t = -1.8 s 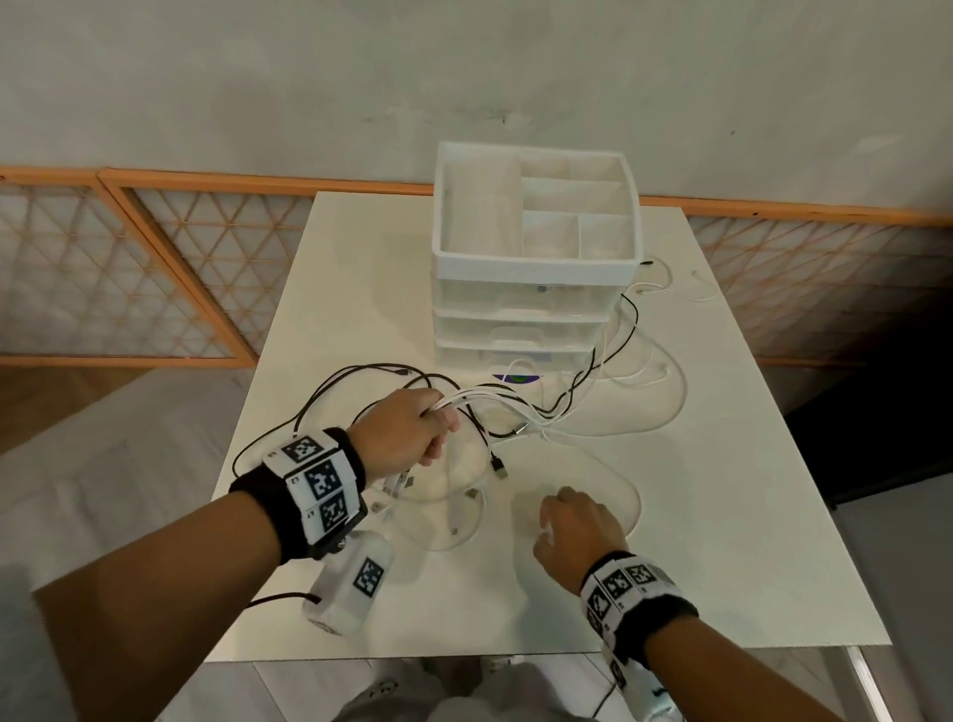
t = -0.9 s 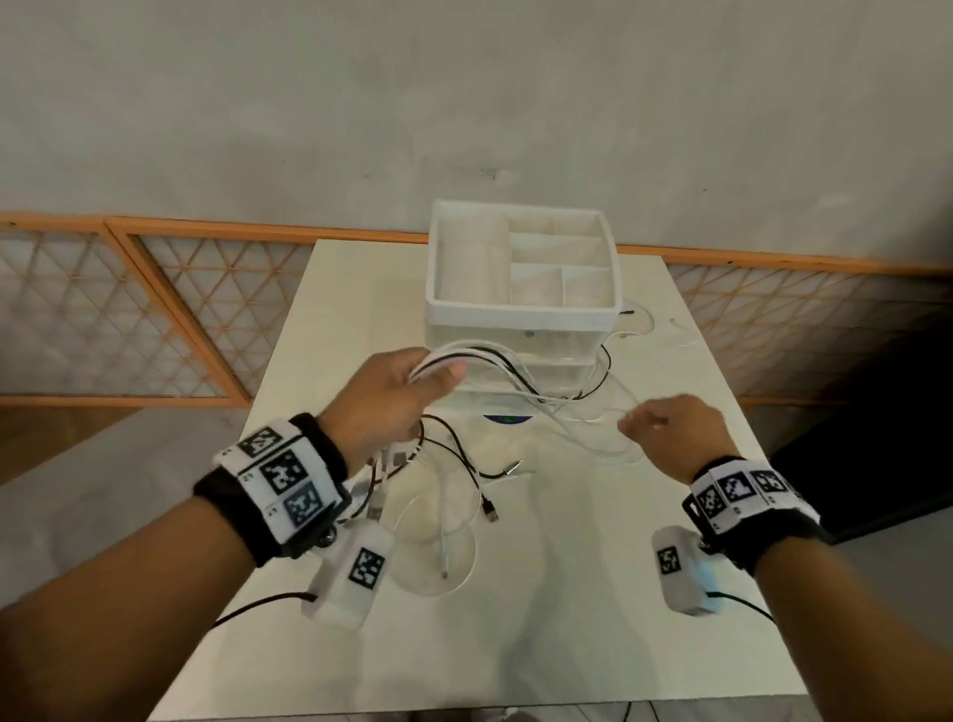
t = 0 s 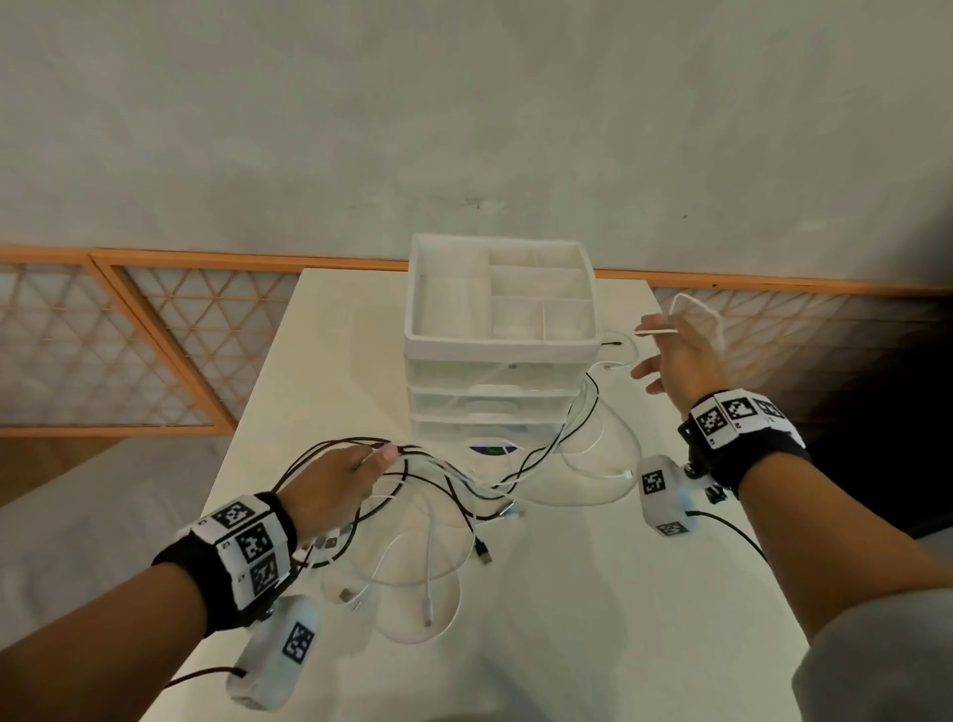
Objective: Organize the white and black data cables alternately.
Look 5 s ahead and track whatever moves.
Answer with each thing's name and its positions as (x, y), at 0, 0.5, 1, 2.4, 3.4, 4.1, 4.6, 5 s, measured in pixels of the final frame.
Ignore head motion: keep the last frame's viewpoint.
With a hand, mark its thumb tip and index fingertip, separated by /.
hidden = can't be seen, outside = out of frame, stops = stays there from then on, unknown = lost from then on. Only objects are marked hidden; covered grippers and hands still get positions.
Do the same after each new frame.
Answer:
bundle of black and white data cables: (462, 479) (489, 442) (501, 474) (438, 457) (467, 408) (467, 399) (527, 416) (478, 452)
left hand: (396, 445)/(363, 483) (446, 427)/(449, 452) (407, 521)/(438, 523) (364, 441)/(352, 467) (462, 396)/(441, 426) (361, 349)/(361, 384) (499, 390)/(498, 422) (391, 420)/(377, 448)
right hand: (658, 325)/(638, 326) (531, 443)/(533, 358) (580, 421)/(584, 425) (564, 473)/(543, 468) (490, 448)/(491, 448) (596, 521)/(614, 537) (554, 333)/(534, 373) (631, 329)/(608, 350)

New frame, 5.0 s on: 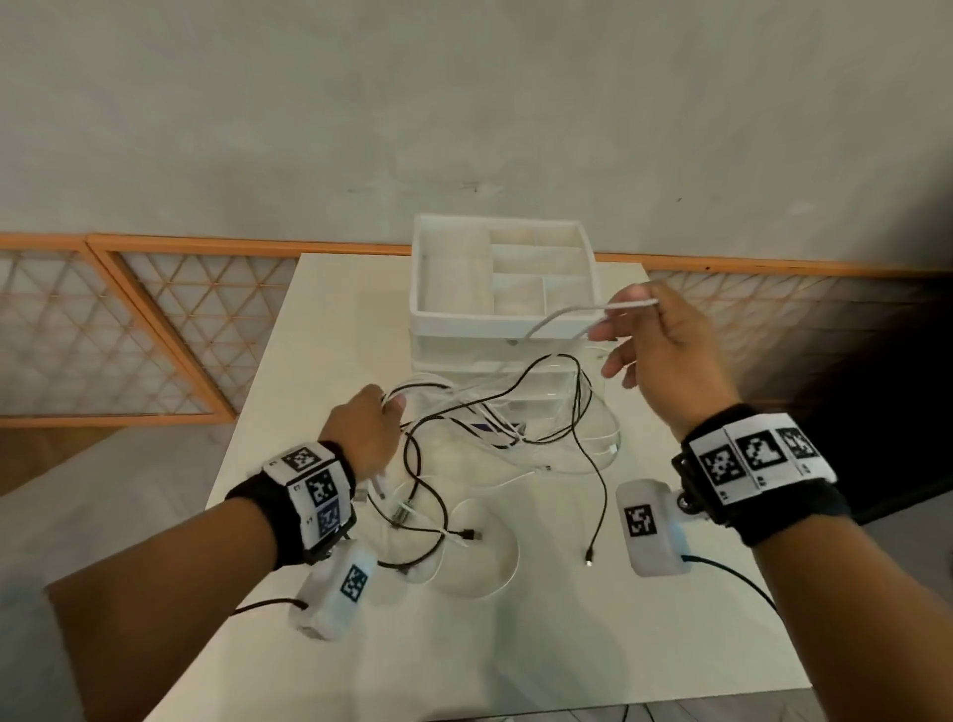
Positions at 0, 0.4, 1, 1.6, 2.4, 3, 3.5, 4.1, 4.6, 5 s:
bundle of black and white data cables: (484, 420) (528, 385) (479, 433) (492, 396) (500, 382) (506, 438) (460, 452) (460, 423) (494, 431) (502, 437)
left hand: (398, 393)/(385, 420) (504, 358)/(510, 381) (401, 410)/(386, 441) (406, 352)/(395, 385) (423, 320)/(437, 356) (428, 461)/(439, 481) (396, 454)/(382, 479) (427, 417)/(425, 436) (463, 420)/(450, 445) (462, 436)/(457, 461)
right hand: (631, 298)/(609, 317) (555, 284)/(547, 333) (656, 259)/(652, 278) (649, 198)/(641, 210) (641, 391)/(635, 354) (586, 418)/(584, 420) (448, 552)/(431, 527) (470, 472)/(462, 461) (450, 495)/(440, 506) (437, 505)/(436, 497)

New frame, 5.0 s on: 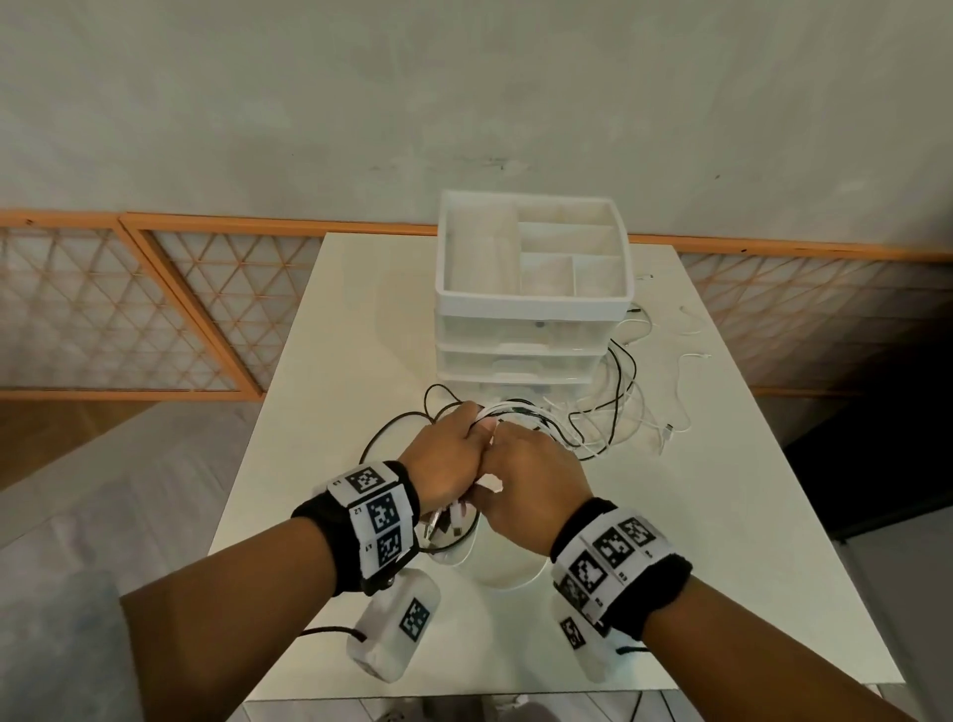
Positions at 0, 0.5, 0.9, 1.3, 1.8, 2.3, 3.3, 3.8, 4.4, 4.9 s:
bundle of black and white data cables: (529, 420) (521, 418) (493, 372) (504, 413) (514, 396) (522, 423) (496, 442) (506, 444) (507, 413) (505, 405)
left hand: (488, 417)/(483, 442) (493, 420)/(479, 439) (448, 342)/(412, 361) (435, 371)/(384, 409) (434, 353)/(403, 389) (469, 394)/(464, 435) (422, 441)/(396, 472) (439, 441)/(418, 469) (497, 414)/(488, 446) (426, 376)/(402, 408)
right hand: (462, 486)/(461, 477) (477, 465)/(487, 478) (611, 436)/(621, 467) (668, 265)/(691, 276) (634, 389)/(639, 342) (576, 447)/(588, 459) (507, 512)/(515, 506) (497, 580)/(501, 569) (496, 453)/(520, 439) (659, 367)/(667, 387)

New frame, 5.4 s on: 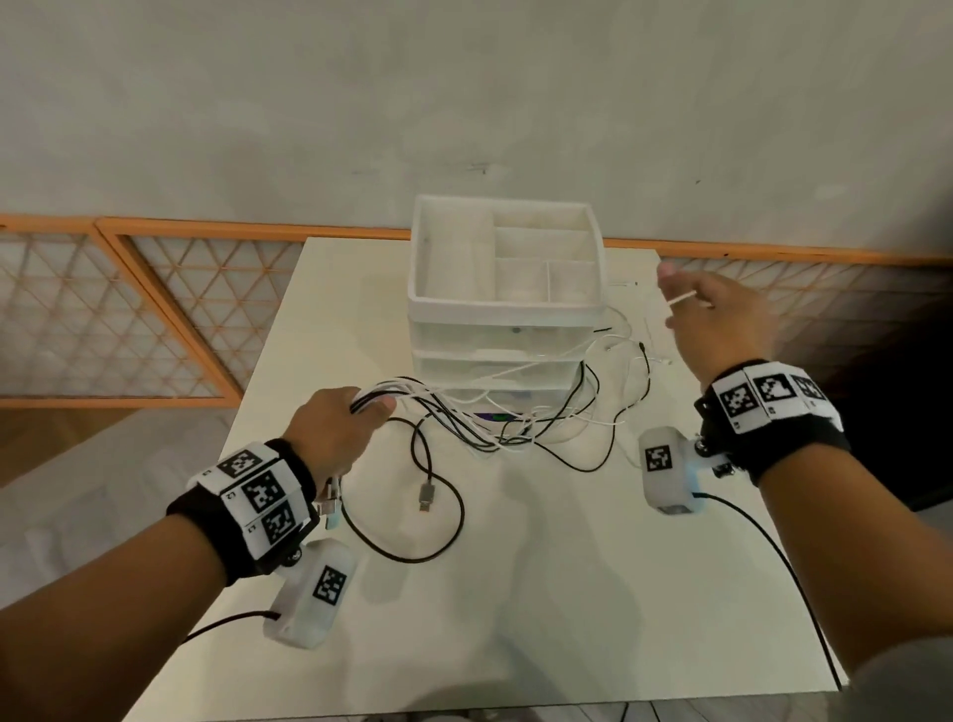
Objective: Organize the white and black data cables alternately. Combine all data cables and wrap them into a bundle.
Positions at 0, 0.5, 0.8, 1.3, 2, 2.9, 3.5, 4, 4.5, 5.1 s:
bundle of black and white data cables: (476, 421) (488, 423) (491, 435) (477, 467) (487, 441) (499, 403) (509, 416) (503, 409) (533, 436) (460, 519)
left hand: (393, 394)/(367, 428) (389, 379)/(394, 423) (473, 413)/(468, 458) (445, 456)/(435, 498) (408, 436)/(395, 476) (404, 376)/(389, 421) (421, 397)/(381, 432) (412, 342)/(413, 404) (474, 442)/(461, 472) (431, 525)/(433, 523)
right hand: (664, 261)/(654, 287) (613, 436)/(625, 365) (466, 460)/(464, 433) (457, 482)/(474, 489) (398, 523)/(413, 529) (734, 225)/(699, 257) (704, 223)/(682, 268) (605, 426)/(606, 367) (577, 434)/(572, 426) (453, 520)/(466, 529)

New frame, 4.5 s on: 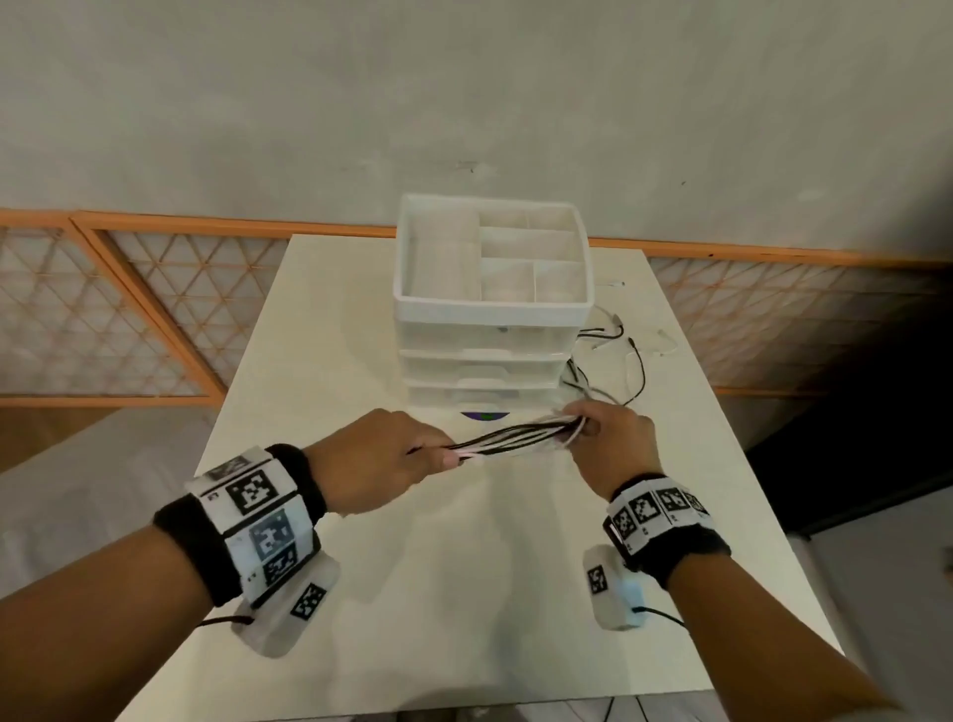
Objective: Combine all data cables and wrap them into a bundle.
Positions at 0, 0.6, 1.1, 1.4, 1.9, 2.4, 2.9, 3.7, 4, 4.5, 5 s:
bundle of black and white data cables: (518, 436) (445, 520) (414, 519) (427, 503) (453, 522) (421, 515) (399, 506) (395, 515) (424, 501) (453, 396) (472, 329)
left hand: (458, 444)/(445, 473) (415, 527)/(418, 525) (372, 475)/(381, 492) (329, 443)/(382, 492) (379, 445)/(434, 503) (356, 427)/(394, 432) (353, 454)/(386, 433) (338, 475)/(343, 493) (407, 452)/(412, 501) (327, 265)/(288, 343) (309, 265)/(286, 340)
right hand: (563, 434)/(557, 427) (438, 521)/(451, 530) (398, 541)/(387, 509) (411, 506)/(394, 495) (429, 529)/(410, 539) (385, 533)/(382, 508) (360, 520)/(369, 532) (389, 522)/(390, 533) (381, 515)/(369, 513) (539, 490)/(562, 499) (617, 352)/(643, 334)

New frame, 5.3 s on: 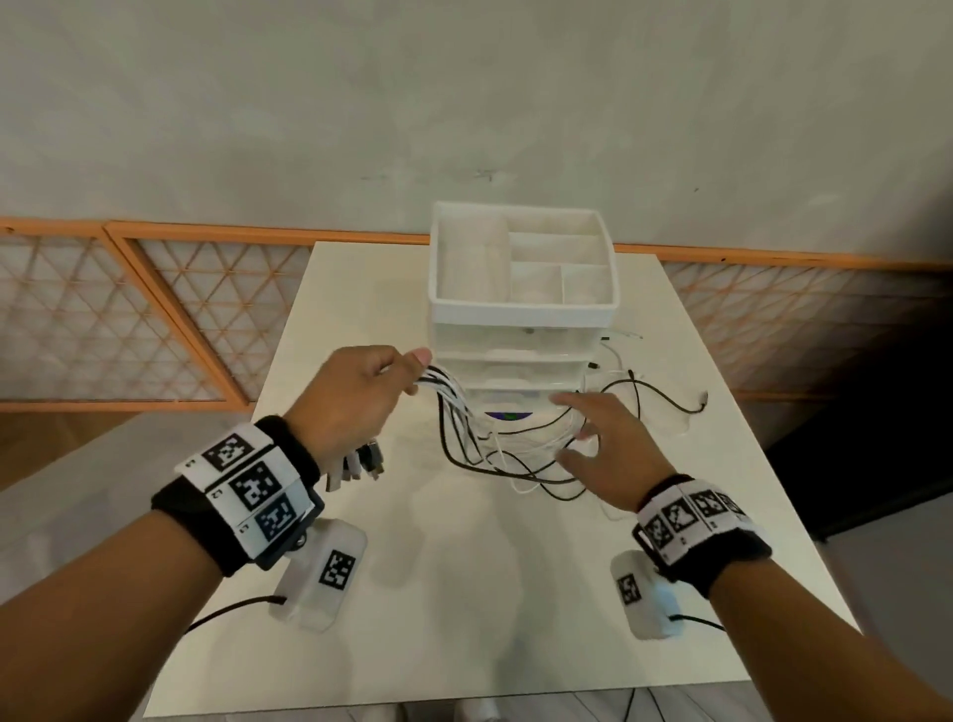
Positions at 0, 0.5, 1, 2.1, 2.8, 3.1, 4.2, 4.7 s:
bundle of black and white data cables: (479, 432) (458, 418) (472, 410) (461, 407) (456, 395) (485, 443) (458, 410) (451, 410)
left hand: (426, 343)/(409, 395) (390, 337)/(372, 377) (343, 296)/(337, 330) (346, 265)/(364, 303) (296, 245)/(322, 271) (404, 335)/(366, 396) (351, 272)/(362, 310) (419, 309)/(408, 373)
right hand: (555, 457)/(551, 401) (479, 479)/(501, 485) (611, 384)/(621, 359) (518, 514)/(530, 516) (597, 519)/(582, 500) (626, 384)/(601, 369) (586, 510)/(586, 462) (460, 461)/(484, 485)

